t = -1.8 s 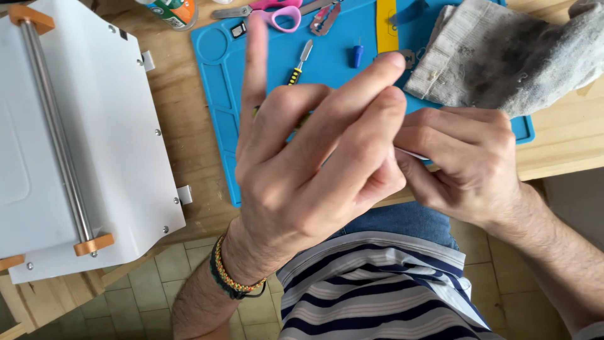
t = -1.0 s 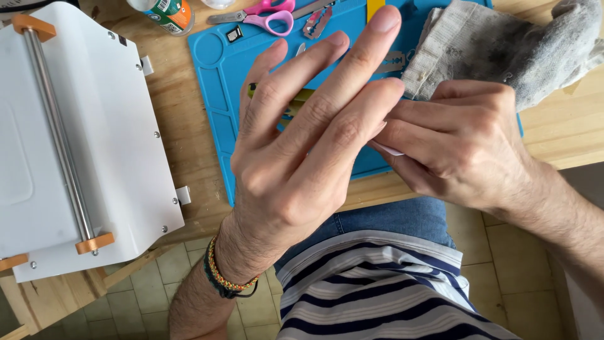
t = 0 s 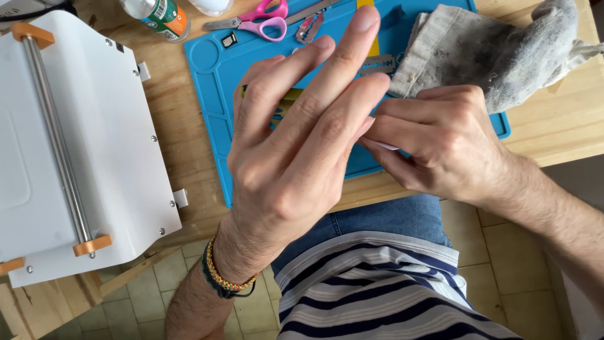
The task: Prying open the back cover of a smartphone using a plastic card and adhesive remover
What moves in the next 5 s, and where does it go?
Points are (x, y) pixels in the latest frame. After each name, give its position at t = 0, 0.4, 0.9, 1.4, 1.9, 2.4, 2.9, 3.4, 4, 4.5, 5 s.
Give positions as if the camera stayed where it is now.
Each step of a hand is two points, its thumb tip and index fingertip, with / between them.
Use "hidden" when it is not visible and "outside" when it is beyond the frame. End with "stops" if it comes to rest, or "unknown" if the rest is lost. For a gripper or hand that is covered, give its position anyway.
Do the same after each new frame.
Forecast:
yellow-green smartphone: (302, 106) (303, 103) (298, 105) (301, 103) (317, 117) (273, 137) (233, 131) (364, 129) (364, 133) (366, 135) (356, 137)
white SUNLONG plastic card: (385, 145) (393, 146) (383, 145) (391, 147) (384, 141) (348, 139) (320, 111) (413, 54) (415, 66) (421, 67) (413, 78)
left hand: (365, 102)/(378, 84) (361, 108)/(378, 75) (361, 115)/(376, 80) (361, 104)/(379, 77) (345, 108)/(360, 68) (242, 134)/(227, 102) (178, 127)/(144, 112) (344, 154)/(311, 109) (357, 133)/(337, 123) (402, 144)/(334, 122) (394, 135)/(335, 130)
right hand: (363, 135)/(370, 138) (366, 134)/(366, 136) (365, 136)/(365, 134) (362, 135)/(365, 134) (364, 132)/(369, 136) (322, 142)/(332, 133) (317, 154)/(319, 111) (436, 111)/(438, 92) (431, 117)/(434, 100) (433, 119)/(438, 102) (467, 117)/(475, 15)

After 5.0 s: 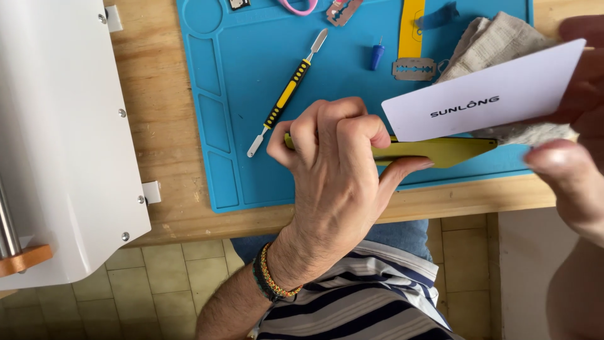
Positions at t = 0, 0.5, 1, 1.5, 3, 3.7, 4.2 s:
yellow-green smartphone: (393, 152) (387, 158) (384, 159) (382, 159) (394, 155) stops
white SUNLONG plastic card: (483, 96) (462, 136) (475, 144) (465, 153) (443, 131) (423, 141) (420, 135)
left hand: (437, 157)/(371, 141) (428, 163)/(373, 147) (426, 168)/(372, 153) (425, 169)/(372, 152) (439, 165)/(372, 143) (444, 168)/(375, 144) (442, 169)/(375, 148)
right hand: (532, 153)/(558, 32) (440, 147)/(434, 136) (434, 152)/(434, 133) (427, 157)/(431, 134) (400, 115)/(432, 114) (397, 132)/(417, 133) (395, 144)/(434, 129)

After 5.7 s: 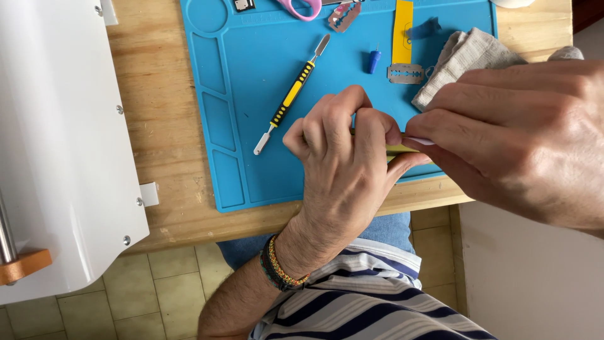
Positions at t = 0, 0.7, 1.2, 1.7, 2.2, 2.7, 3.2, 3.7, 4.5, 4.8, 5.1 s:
yellow-green smartphone: (394, 149) (397, 150) (444, 129) (462, 87) (473, 102) (466, 69) (442, 49) (445, 56) (445, 48) (435, 49) (445, 70)
white SUNLONG plastic card: (423, 142) (425, 144) (517, 136) (510, 116) (502, 95) (528, 100) (482, 114) (480, 122) (479, 126) (479, 130) (477, 138)
left hand: (446, 150)/(378, 135) (452, 156)/(379, 137) (416, 90)/(448, 108) (553, 76)/(532, 107) (488, 27)/(510, 45) (529, 19)/(512, 55) (457, 64)/outside (469, 33)/outside (560, 30)/outside (549, 7)/outside (582, 36)/(572, 9)
right hand: (412, 123)/(420, 126) (409, 130)/(422, 131) (479, 124)/(491, 123) (519, 128)/(526, 124) (480, 89)/(484, 81) (495, 100)/(504, 80) (441, 112)/(461, 91) (438, 117)/(460, 96) (434, 122)/(458, 103) (436, 126)/(457, 106) (438, 136)/(456, 118)

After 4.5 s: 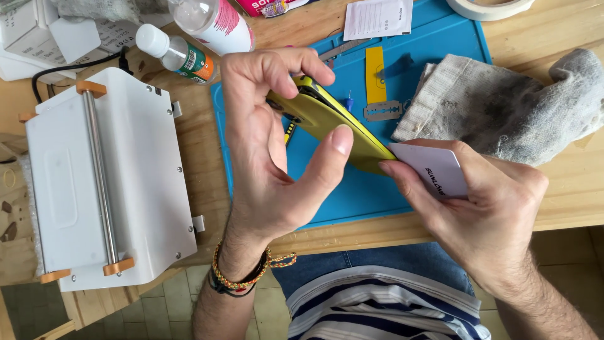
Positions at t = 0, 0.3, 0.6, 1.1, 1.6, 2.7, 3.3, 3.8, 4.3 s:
yellow-green smartphone: (330, 125) (329, 125) (354, 135) (430, 126) (368, 141) (351, 166) (357, 202) (356, 208) (354, 212)
white SUNLONG plastic card: (434, 170) (439, 173) (452, 179) (479, 194) (517, 176) (474, 182) (474, 233) (466, 263) (469, 273)
left hand: (341, 127)/(288, 94) (355, 102)/(300, 95) (394, 117)/(341, 113) (467, 169)/(366, 69) (379, 133)/(343, 89) (361, 170)/(377, 110) (392, 228)/(405, 166) (390, 254)/(412, 185) (422, 270)/(413, 208)
right hand: (387, 170)/(408, 149) (391, 172)/(413, 151) (407, 179)/(427, 159) (440, 187)/(460, 204) (476, 153)/(481, 164) (438, 173)/(451, 177) (442, 224)/(451, 245) (447, 242)/(439, 254) (447, 247)/(441, 267)

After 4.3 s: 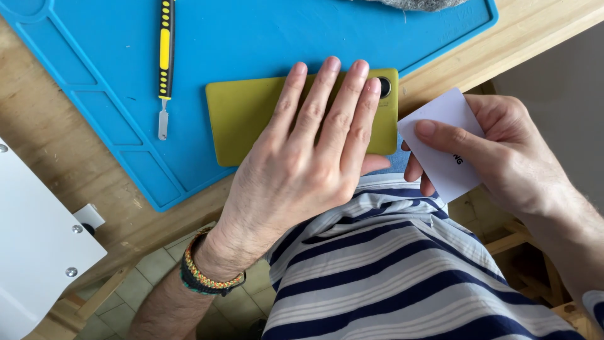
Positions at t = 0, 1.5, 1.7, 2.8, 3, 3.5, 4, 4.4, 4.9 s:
white SUNLONG plastic card: (445, 144) (438, 162) (440, 159) (446, 133) (450, 147) (443, 143) stops
left hand: (401, 159)/(378, 83) (400, 144)/(388, 84) (402, 150)/(392, 88) (403, 166)/(389, 96) stops
right hand: (418, 125)/(413, 150) (414, 157)/(405, 181) (413, 154)/(413, 187) (419, 115)/(414, 140) (423, 127)/(419, 159) (414, 122)/(410, 147) (413, 118)/(414, 153) stops

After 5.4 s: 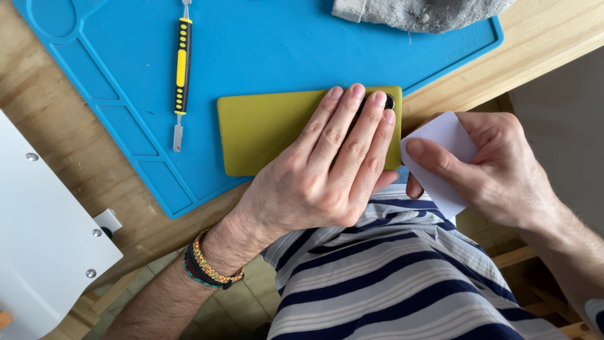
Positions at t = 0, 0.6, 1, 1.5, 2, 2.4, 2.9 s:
yellow-green smartphone: (309, 131) (307, 116) (313, 110) (315, 113) (318, 107) (311, 104) (309, 106)
white SUNLONG plastic card: (442, 162) (485, 139) (467, 143) (472, 159) (468, 159) (519, 129) hidden
left hand: (404, 182)/(391, 115) (412, 131)/(399, 95) (410, 117)/(403, 91) (415, 133)/(400, 91) (419, 124)/(400, 88) (418, 102)/(395, 92) (418, 103)/(389, 93)
right hand: (411, 146)/(414, 172) (467, 130)/(441, 129) (448, 133)/(421, 131) (448, 156)/(425, 134) (446, 156)/(426, 135) (474, 120)/(449, 98) unknown

